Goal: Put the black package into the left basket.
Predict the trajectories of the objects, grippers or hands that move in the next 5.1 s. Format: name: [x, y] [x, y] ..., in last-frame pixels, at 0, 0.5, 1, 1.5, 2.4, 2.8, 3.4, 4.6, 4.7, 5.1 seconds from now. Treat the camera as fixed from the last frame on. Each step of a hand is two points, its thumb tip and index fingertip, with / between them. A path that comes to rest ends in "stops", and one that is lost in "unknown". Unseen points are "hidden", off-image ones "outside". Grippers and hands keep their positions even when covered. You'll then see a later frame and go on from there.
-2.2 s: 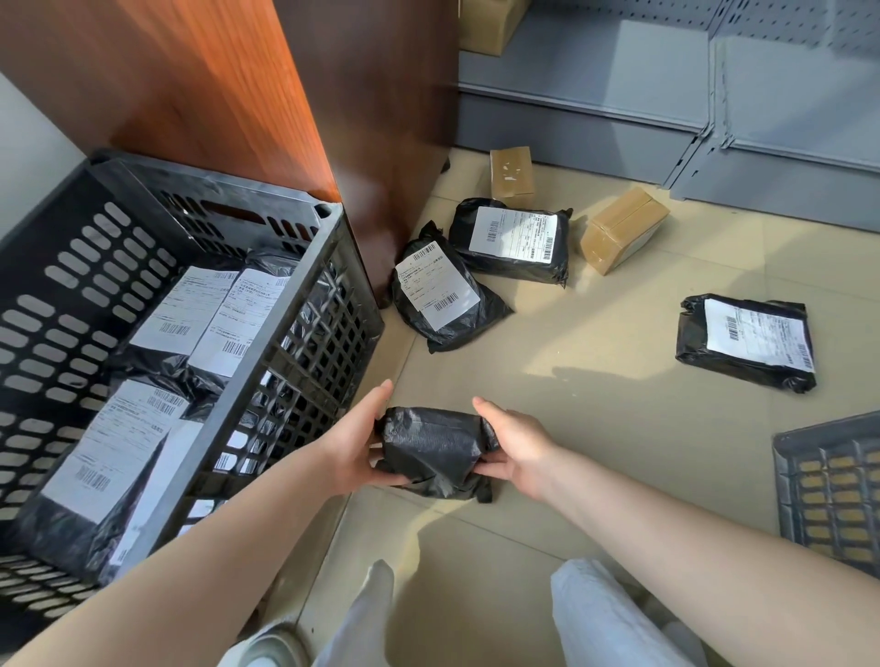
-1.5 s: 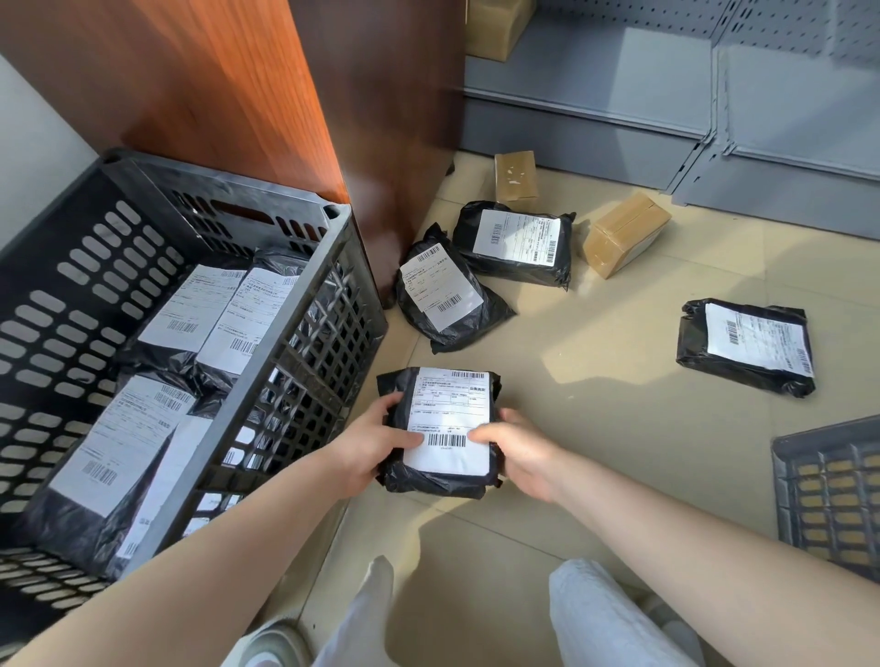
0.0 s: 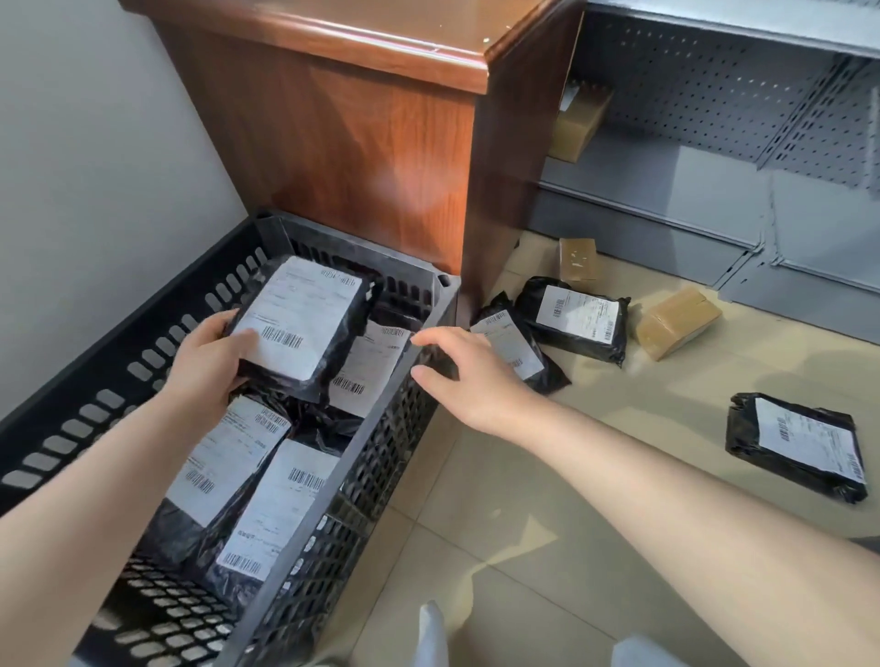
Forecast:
black package with white label: [298, 323] [284, 336] [311, 333] [310, 331] [304, 336] stops
loosely wrapped black package with white label: [514, 347] [514, 347] [514, 347] [514, 347] [514, 347] [514, 347] [509, 352] [540, 400] [541, 398] [538, 364]
left hand: [252, 338]/[256, 319] [245, 341]/[246, 326] [280, 338]/[282, 324] [284, 317]/[270, 298] [497, 341]/[489, 318] [492, 369]/[475, 364] [502, 382]/[494, 381] [521, 399]/[522, 393] [523, 389]/[523, 383] [516, 365]/[504, 350]
right hand: [414, 363]/[408, 336] [395, 387]/[389, 349] [395, 387]/[389, 350] [397, 390]/[390, 349] [542, 380]/[556, 354] [554, 392]/[568, 375] [532, 396]/[542, 375] [555, 412]/[550, 412] [557, 409]/[552, 412] [555, 371]/[551, 380]

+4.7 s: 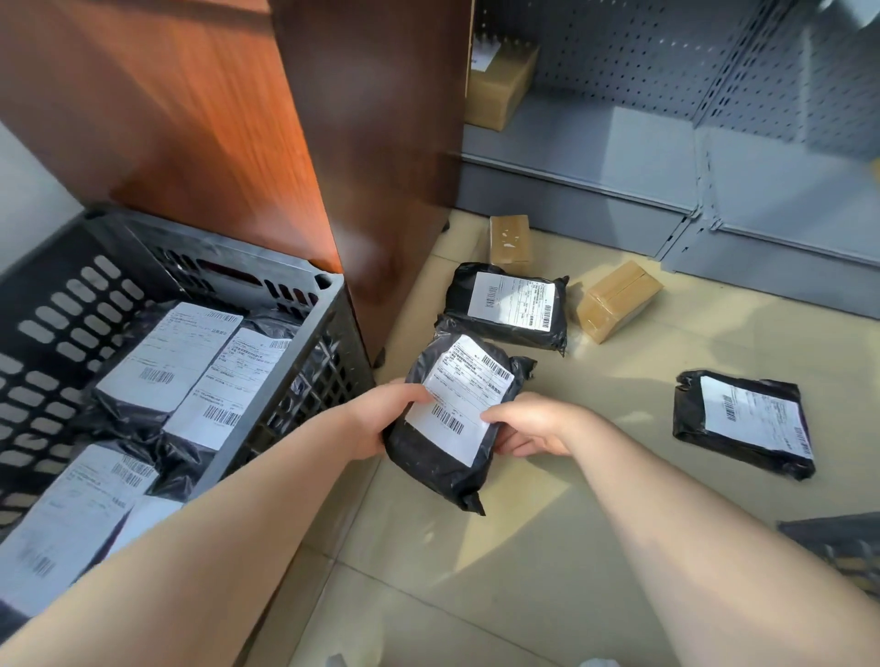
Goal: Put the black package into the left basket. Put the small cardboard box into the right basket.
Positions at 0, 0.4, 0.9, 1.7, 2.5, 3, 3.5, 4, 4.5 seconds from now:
loosely wrapped black package with white label: [455, 411] [429, 377] [297, 326] [81, 401] [80, 528] [91, 504] [70, 492] stops
left hand: [437, 400]/[441, 391] [409, 381]/[401, 361] [212, 324]/[239, 317] outside outside [124, 499]/[95, 444] [133, 451]/[107, 422] [286, 304]/[285, 264] [469, 346]/[462, 314]
right hand: [483, 417]/[480, 419] [464, 381]/[463, 390] [349, 307]/[354, 368] [192, 446]/[229, 470] [199, 443]/[236, 453] [196, 444]/[239, 454] [177, 436]/[199, 427] [379, 331]/[393, 313] [621, 379]/[633, 374]

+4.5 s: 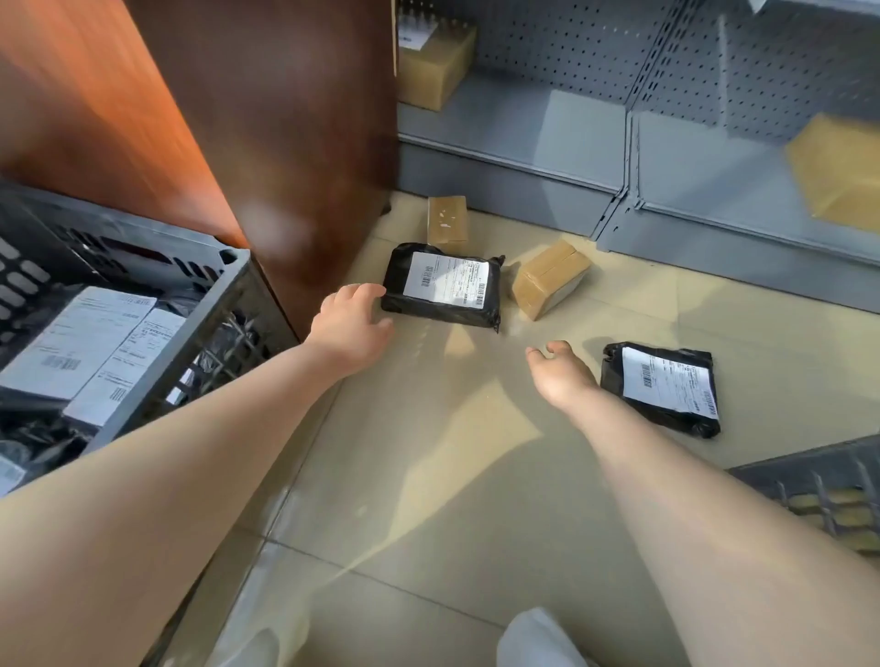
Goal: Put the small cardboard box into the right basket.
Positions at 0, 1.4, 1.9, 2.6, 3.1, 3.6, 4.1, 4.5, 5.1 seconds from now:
flat black package with white label: [661, 386] [613, 397] [529, 419] [495, 421] [471, 348] [311, 332] outside outside [14, 552]
left hand: [386, 320]/[382, 290] [430, 407]/[428, 383] [462, 417]/[449, 396] [472, 426]/[449, 424] [442, 349]/[424, 339] [240, 328]/[250, 312] outside outside outside
right hand: [536, 350]/[552, 345] [579, 428]/[580, 403] [530, 446]/[518, 425] [516, 430]/[516, 425] [489, 354]/[477, 352] [331, 353]/[339, 370] [113, 418]/[147, 370] [127, 425]/[114, 380] [98, 428]/[120, 378]

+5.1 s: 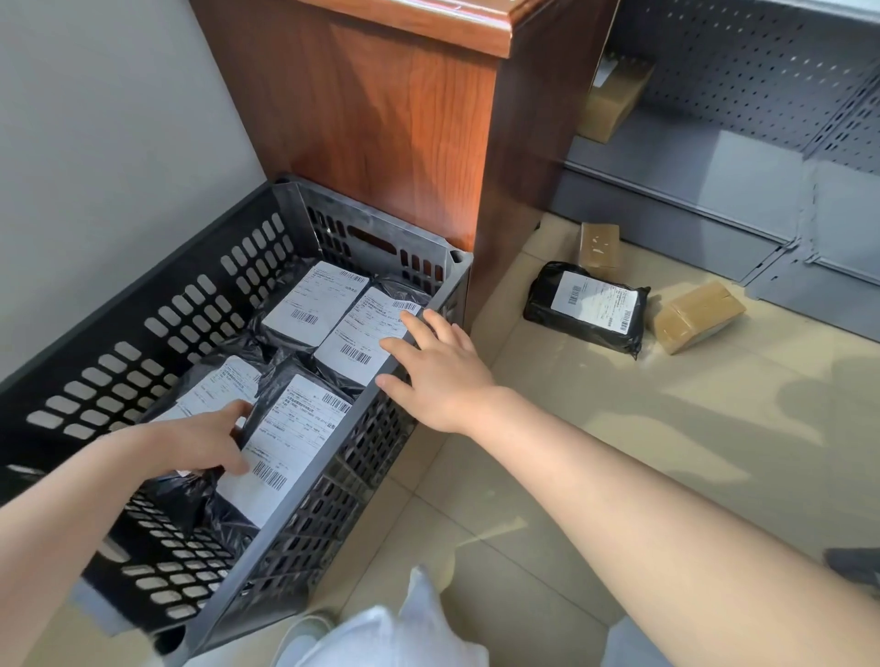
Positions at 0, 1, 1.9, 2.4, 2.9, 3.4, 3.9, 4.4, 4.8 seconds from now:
flat black package with white label: [285, 448] [288, 451] [293, 402] stops
thick black package with white label: [587, 307] [587, 307] [587, 307] [587, 307] [587, 307] [498, 519] stops
small cardboard box with white label: [697, 316] [697, 316] [697, 316] [697, 316] [698, 313] [680, 324] [628, 366] [614, 417] [621, 408]
small cardboard box with white scuffs: [598, 248] [598, 248] [598, 248] [598, 248] [598, 248] [587, 277] [580, 333] [554, 408] [562, 439]
left hand: [241, 473]/[253, 413] [327, 430]/[330, 385] [505, 335]/[540, 303] [552, 334]/[558, 288] [591, 336]/[597, 300] [618, 304]/[622, 272] [586, 375]/[610, 335] [525, 435]/[591, 404] [591, 435]/[572, 383]
right hand: [380, 371]/[383, 338] [387, 375]/[387, 333] [580, 353]/[597, 334] [665, 342]/[682, 322] [693, 331]/[702, 296] [662, 323]/[677, 334] [615, 374]/[657, 341] [622, 411]/[658, 384] [651, 397]/[667, 392]

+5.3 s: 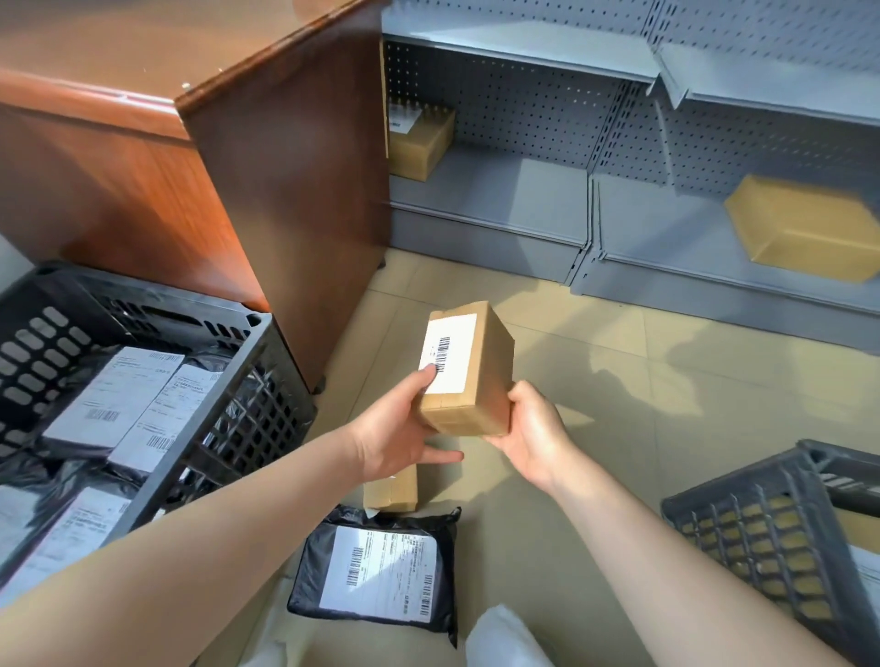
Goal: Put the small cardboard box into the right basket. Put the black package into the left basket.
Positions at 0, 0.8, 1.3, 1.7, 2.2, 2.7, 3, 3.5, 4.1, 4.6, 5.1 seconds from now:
small cardboard box with white label: [466, 369] [536, 422] [770, 513] outside outside outside outside outside outside hidden hidden
left hand: [439, 369]/[461, 378] [522, 457]/[500, 351] [688, 481]/[676, 435] outside outside outside outside outside [680, 581]/[710, 528] [439, 490]/[459, 446] [349, 535]/[347, 497]
right hand: [506, 395]/[478, 385] [563, 404]/[552, 408] [768, 460]/[737, 459] outside outside outside outside outside outside [662, 459]/[696, 432] [468, 513]/[490, 488]

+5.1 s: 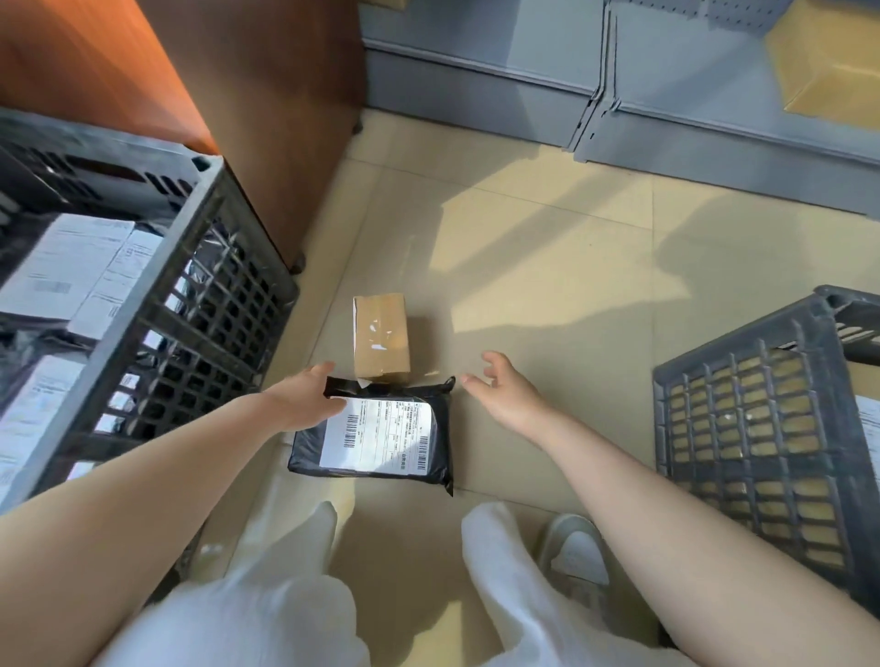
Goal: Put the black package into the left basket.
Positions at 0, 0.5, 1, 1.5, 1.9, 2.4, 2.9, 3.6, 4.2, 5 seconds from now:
thick black package with white label: [373, 435] [371, 452] [369, 462] [358, 454] [354, 398] [284, 311] [136, 278] outside outside outside
left hand: [341, 401]/[336, 368] [362, 401]/[353, 411] [399, 447]/[387, 414] [362, 424]/[364, 422] [340, 356]/[347, 369] [252, 262]/[267, 274] outside/[72, 250] outside outside outside
right hand: [461, 376]/[483, 354] [425, 430]/[437, 409] [408, 397]/[392, 353] [412, 383]/[411, 344] [410, 320]/[430, 326] [375, 256]/[386, 261] [238, 187]/[262, 198] [82, 171]/[91, 180] [90, 270]/[104, 238] [97, 276]/[105, 242]

